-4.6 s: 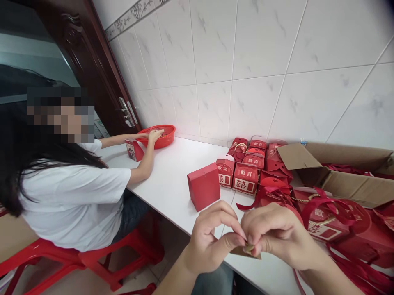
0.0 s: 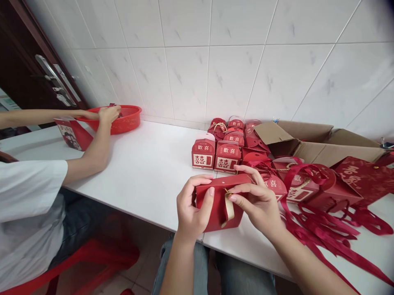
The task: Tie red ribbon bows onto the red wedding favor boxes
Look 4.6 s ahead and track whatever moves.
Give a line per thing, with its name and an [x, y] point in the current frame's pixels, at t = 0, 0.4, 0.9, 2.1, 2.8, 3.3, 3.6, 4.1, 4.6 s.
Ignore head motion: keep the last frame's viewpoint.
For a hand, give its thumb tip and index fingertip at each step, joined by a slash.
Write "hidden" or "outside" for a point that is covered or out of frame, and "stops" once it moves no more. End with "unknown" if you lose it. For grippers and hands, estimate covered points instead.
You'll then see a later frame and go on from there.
gold strap handle with brass pin: [229, 208] [223, 211] [231, 212] [209, 240] [216, 245] [215, 237] [217, 242] [218, 233] [230, 243]
plain red tapered gift bag: [219, 203] [220, 207] [225, 206] [226, 210] [223, 206] [226, 203] [227, 203] [229, 200] [230, 215]
left hand: [211, 189]/[211, 184] [212, 189]/[211, 190] [216, 204]/[218, 200] [207, 221]/[168, 191] [214, 227]/[227, 233] [219, 228]/[228, 222] [222, 231]/[230, 226] [225, 227]/[226, 224] [238, 231]/[243, 233]
right hand: [229, 197]/[230, 193] [228, 194]/[228, 193] [230, 202]/[241, 192] [230, 241]/[240, 241] [229, 234]/[240, 234] [230, 230]/[243, 230] [231, 228]/[242, 229] [232, 224]/[247, 218] [255, 238]/[245, 224]

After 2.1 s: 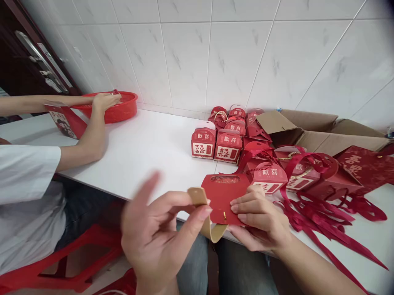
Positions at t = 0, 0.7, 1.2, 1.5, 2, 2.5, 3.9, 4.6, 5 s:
gold strap handle with brass pin: [208, 223] [215, 229] [214, 222] [216, 226] [217, 218] [230, 227] hidden hidden hidden
plain red tapered gift bag: [225, 197] [222, 193] [226, 190] [227, 190] [230, 187] [232, 203] hidden hidden outside
left hand: [206, 205]/[163, 171] [213, 212]/[227, 217] [218, 213]/[228, 207] [220, 215]/[230, 211] [223, 212]/[226, 209] [237, 216]/[243, 218] unknown
right hand: [229, 226]/[239, 225] [228, 219]/[240, 219] [229, 215]/[242, 214] [230, 213]/[242, 213] [231, 209]/[247, 203] [255, 222]/[245, 208] unknown

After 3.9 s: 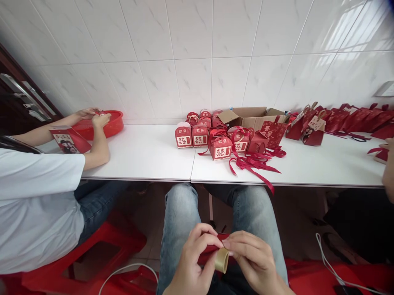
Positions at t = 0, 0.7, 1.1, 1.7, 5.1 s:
gold strap handle with brass pin: [221, 260] [223, 253] [242, 242] [228, 195] hidden
plain red tapered gift bag: [215, 248] [219, 251] [227, 243] [230, 226] hidden
left hand: [218, 252]/[223, 250] [224, 249]/[224, 232] [228, 250]/[223, 219] [222, 228]/[214, 204] [218, 151]/[198, 139]
right hand: [235, 249]/[225, 248] [237, 247]/[230, 244] [255, 237]/[251, 231] [264, 222]/[262, 188] unknown

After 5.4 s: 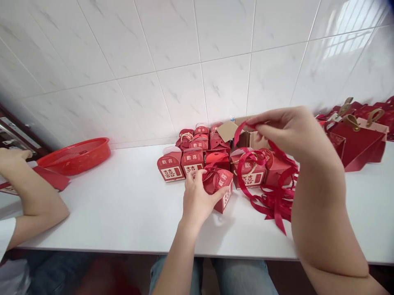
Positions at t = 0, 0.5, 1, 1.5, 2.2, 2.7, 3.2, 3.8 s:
red favor box with cord handle: [219, 188] [217, 192] [213, 193] [213, 191] [201, 197] [203, 199] stops
red satin ribbon: [274, 147] [225, 162] [240, 179] [235, 171] [215, 169] [224, 170] [226, 171] [226, 175]
left hand: [224, 186]/[207, 172] [202, 179]/[199, 184] [182, 186]/[183, 186] [213, 189]/[211, 185] [202, 192]/[200, 180] stops
right hand: [258, 130]/[247, 126] [224, 165]/[236, 164] [212, 178]/[215, 176] [227, 154]/[224, 154] [224, 169]/[214, 172] [234, 174]/[221, 173] [236, 178]/[226, 174] [240, 178]/[230, 176]

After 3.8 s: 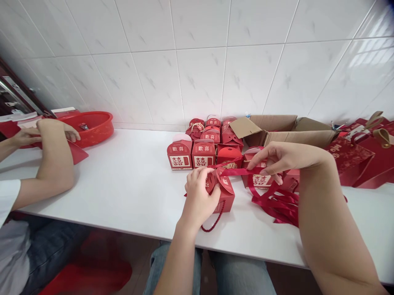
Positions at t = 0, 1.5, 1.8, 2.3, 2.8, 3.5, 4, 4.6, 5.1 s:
red favor box with cord handle: [220, 193] [220, 194] [221, 197] stops
red satin ribbon: [241, 171] [224, 176] [226, 179] [224, 178] [217, 178] [217, 179] [217, 182] [224, 193] [248, 185]
left hand: [215, 186]/[216, 172] [207, 178]/[209, 174] [212, 177]/[208, 171] [198, 171]/[196, 169] [199, 171]/[198, 170] [199, 165]/[198, 181] [174, 115]/[179, 134] [177, 89]/[166, 108] [216, 90]/[205, 108]
right hand: [262, 176]/[248, 173] [218, 170]/[214, 169] [213, 173]/[215, 174] [210, 171]/[219, 177] [207, 175]/[217, 181] [219, 165]/[224, 171] [263, 206]/[259, 209] [308, 143]/[312, 150] [295, 105]/[300, 111]

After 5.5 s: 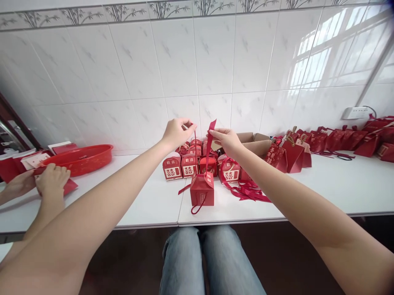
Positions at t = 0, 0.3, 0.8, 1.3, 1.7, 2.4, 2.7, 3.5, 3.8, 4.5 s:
red satin ribbon: [206, 162] [205, 160] [205, 158] [203, 149] [204, 152] [202, 154] [201, 161] [205, 178] [205, 178] [203, 173]
left hand: [196, 126]/[193, 131] [196, 123]/[195, 127] [197, 121]/[197, 124] [204, 126]/[201, 123] [204, 140]/[199, 141] [200, 137]/[200, 142] [180, 147]/[178, 147] [167, 178]/[168, 175] [190, 172]/[189, 171] [201, 175]/[201, 178]
right hand: [209, 131]/[208, 133] [204, 132]/[204, 133] [203, 134]/[203, 134] [200, 131]/[202, 137] [200, 138]/[202, 142] [204, 141]/[201, 145] [218, 151]/[215, 155] [248, 181]/[247, 183] [222, 177]/[222, 169] [208, 171]/[210, 175]

